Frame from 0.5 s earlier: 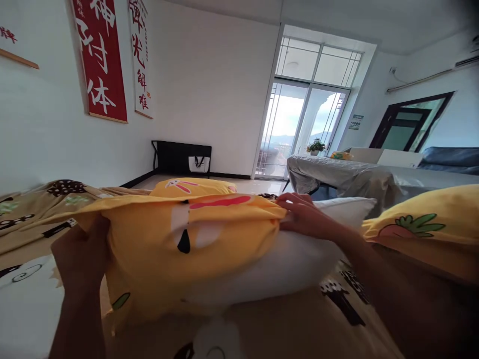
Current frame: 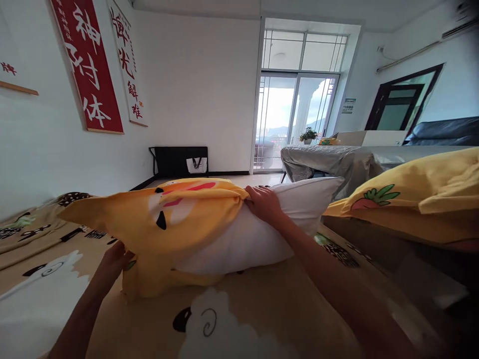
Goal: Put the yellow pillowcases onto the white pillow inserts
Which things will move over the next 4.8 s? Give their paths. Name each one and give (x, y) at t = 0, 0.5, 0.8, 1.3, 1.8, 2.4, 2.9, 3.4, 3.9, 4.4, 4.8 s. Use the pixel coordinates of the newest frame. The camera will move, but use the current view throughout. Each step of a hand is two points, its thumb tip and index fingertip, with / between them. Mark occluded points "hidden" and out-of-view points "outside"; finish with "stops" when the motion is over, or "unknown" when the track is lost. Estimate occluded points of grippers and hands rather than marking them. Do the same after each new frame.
yellow cartoon pillowcase: (168, 227) (148, 200) (150, 201) (149, 282) (137, 269) (143, 272) (130, 265) (133, 271) (129, 244) (131, 240) (136, 241)
white pillow insert: (251, 234) (262, 244) (238, 255) (234, 251) (229, 241) (228, 232) (226, 249) (231, 264) (233, 273) (238, 279) (245, 282)
right hand: (247, 198)/(246, 196) (249, 184)/(256, 180) (246, 197)/(248, 187) (243, 295)/(234, 262) (228, 258)/(227, 256) (216, 249)/(221, 252) (233, 292)/(224, 272) (223, 218)/(229, 221) (226, 223)/(235, 225) (220, 234)/(231, 242) (218, 238)/(226, 247)

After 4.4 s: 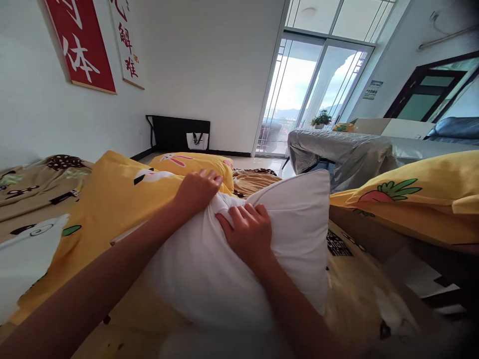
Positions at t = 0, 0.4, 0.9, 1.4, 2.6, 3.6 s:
yellow cartoon pillowcase: (116, 209) (122, 210) (124, 213) (124, 208) (239, 178) (224, 187)
white pillow insert: (236, 259) (243, 263) (234, 252) (232, 251) (210, 229) (229, 260)
left hand: (211, 183)/(212, 186) (227, 195)/(232, 191) (200, 199)/(202, 199) (189, 218)/(195, 218) (179, 192)/(179, 195) (231, 222)/(237, 224)
right hand: (219, 212)/(230, 221) (217, 216)/(225, 226) (226, 204)/(232, 209) (271, 208)/(280, 191) (212, 254)/(222, 263) (272, 218)/(270, 216)

